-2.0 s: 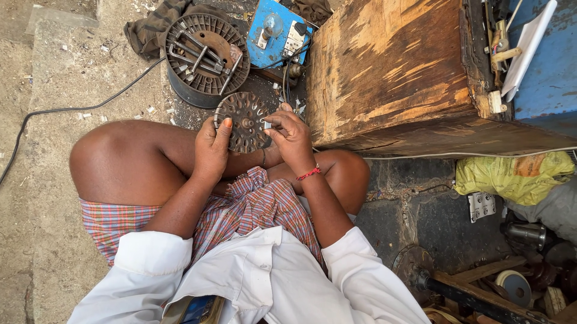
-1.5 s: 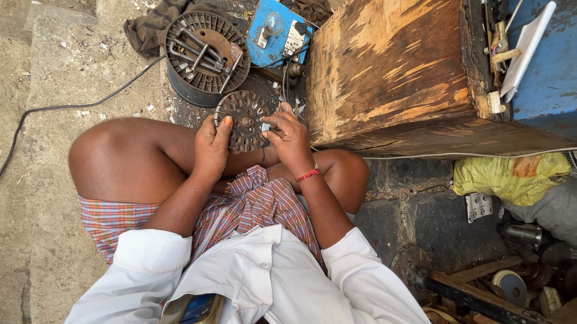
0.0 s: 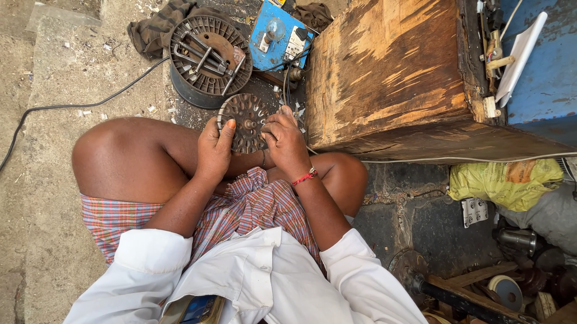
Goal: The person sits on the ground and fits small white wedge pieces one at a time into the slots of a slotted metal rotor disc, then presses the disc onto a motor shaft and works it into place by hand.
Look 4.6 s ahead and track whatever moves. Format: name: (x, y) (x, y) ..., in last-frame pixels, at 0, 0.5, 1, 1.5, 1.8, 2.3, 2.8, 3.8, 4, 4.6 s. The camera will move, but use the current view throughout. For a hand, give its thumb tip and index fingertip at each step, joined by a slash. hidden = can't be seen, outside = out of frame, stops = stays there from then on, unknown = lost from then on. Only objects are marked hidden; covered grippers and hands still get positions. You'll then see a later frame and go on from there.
right hand: (262, 133)/(263, 131) (266, 135)/(267, 123) (270, 135)/(270, 119) (275, 132)/(273, 122) (270, 133)/(270, 123) stops

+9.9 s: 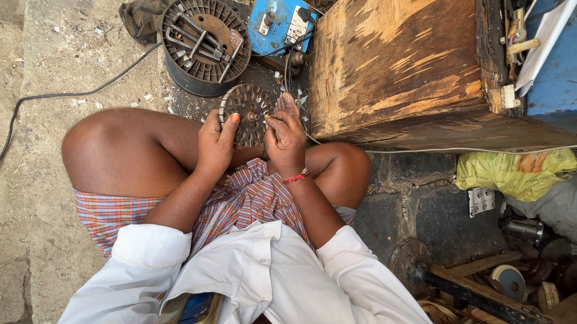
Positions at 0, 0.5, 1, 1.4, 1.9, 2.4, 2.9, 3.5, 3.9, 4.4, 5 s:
slotted metal rotor disc: (250, 114) (251, 117) (250, 116) (250, 117) (244, 110) (231, 99) (233, 104) (161, 64) (144, 66) (141, 66) (153, 81)
small white wedge piece: (267, 120) (268, 121) (268, 125) (270, 125) (264, 115) (258, 106) (258, 108) (245, 72) hidden hidden hidden
bunch of long metal bolts: (198, 40) (198, 40) (198, 40) (198, 40) (198, 40) (198, 40) (198, 40) (198, 40) (200, 45) (232, 18) outside
left hand: (236, 116)/(236, 117) (237, 117)/(238, 119) (234, 117)/(236, 116) (235, 117)/(236, 117) (228, 112)/(230, 113) (212, 98)/(219, 99) (213, 102)/(221, 102) (136, 79)/(143, 75) (114, 80)/(125, 76) (111, 82)/(124, 78) (124, 94)/(134, 90)
right hand: (268, 124)/(267, 119) (275, 126)/(270, 117) (272, 129)/(267, 119) (276, 129)/(271, 120) (267, 121)/(265, 109) (259, 104)/(256, 99) (258, 108)/(260, 99) (245, 71)/(240, 64) (197, 71)/(208, 37) (227, 41)/(240, 33) outside

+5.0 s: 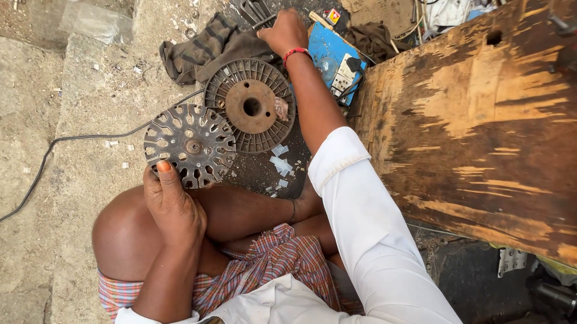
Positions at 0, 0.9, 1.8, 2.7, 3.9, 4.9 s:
slotted metal rotor disc: (190, 146) (189, 145) (205, 140) (204, 133) (219, 138) (242, 140)
bunch of long metal bolts: (260, 13) (269, 52) stops
dark ribbed spool: (250, 106) (265, 135) (252, 152) (263, 168) stops
left hand: (160, 165)/(170, 153) (157, 148)/(168, 140) (162, 138)/(172, 129) (164, 126)/(170, 120) (186, 128)/(190, 119) (199, 125)/(209, 114)
right hand: (255, 29)/(274, 17) (251, 114)/(270, 71) (217, 110)/(225, 67) (268, 138)/(270, 121) (272, 154)/(270, 153) (278, 131)/(270, 133)

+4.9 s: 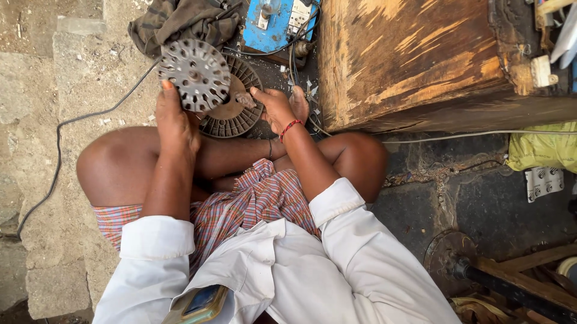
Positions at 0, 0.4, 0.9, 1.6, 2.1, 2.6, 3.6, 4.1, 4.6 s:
slotted metal rotor disc: (194, 75) (219, 89) stops
small white wedge piece: hidden hidden (272, 81) (251, 105) (257, 109) (257, 106) (254, 111) (256, 113) (259, 113)
left hand: (162, 78)/(175, 72) (191, 80)/(206, 84) (196, 101)/(178, 111) (245, 107)/(249, 107) (253, 110)/(252, 113) (254, 112)/(252, 110) (253, 121)/(252, 117) stops
right hand: (249, 82)/(245, 88) (246, 83)/(241, 88) (270, 73)/(267, 73) (253, 115)/(250, 99) (257, 116)/(255, 104) (264, 108)/(260, 107) (258, 119)/(259, 113) (261, 120)/(263, 120) (264, 121)/(267, 117)

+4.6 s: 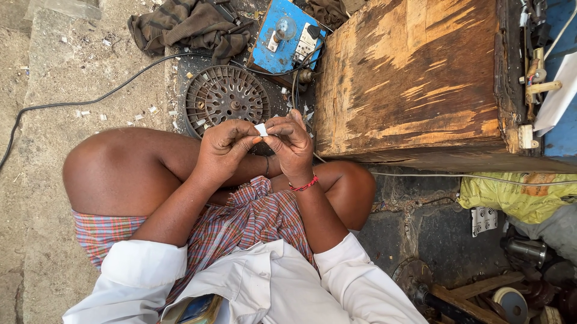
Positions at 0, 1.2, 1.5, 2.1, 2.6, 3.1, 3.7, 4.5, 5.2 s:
small white wedge piece: (261, 130) (263, 132) (262, 131) (262, 132) (263, 133) (262, 134) (260, 136) (271, 122) (265, 106)
left hand: (257, 140)/(255, 135) (260, 140)/(257, 137) (260, 138)/(255, 137) (260, 139)/(254, 137) (260, 139)/(255, 139) (259, 139)/(252, 140) (257, 141)/(258, 135) (232, 96)/(225, 93) (239, 107)/(229, 75)
right hand: (265, 138)/(269, 135) (265, 140)/(268, 138) (265, 138)/(267, 139) (266, 140)/(268, 139) (266, 141)/(268, 142) (266, 140)/(268, 142) (264, 142)/(265, 141) (276, 123)/(277, 124) (271, 107)/(274, 107)

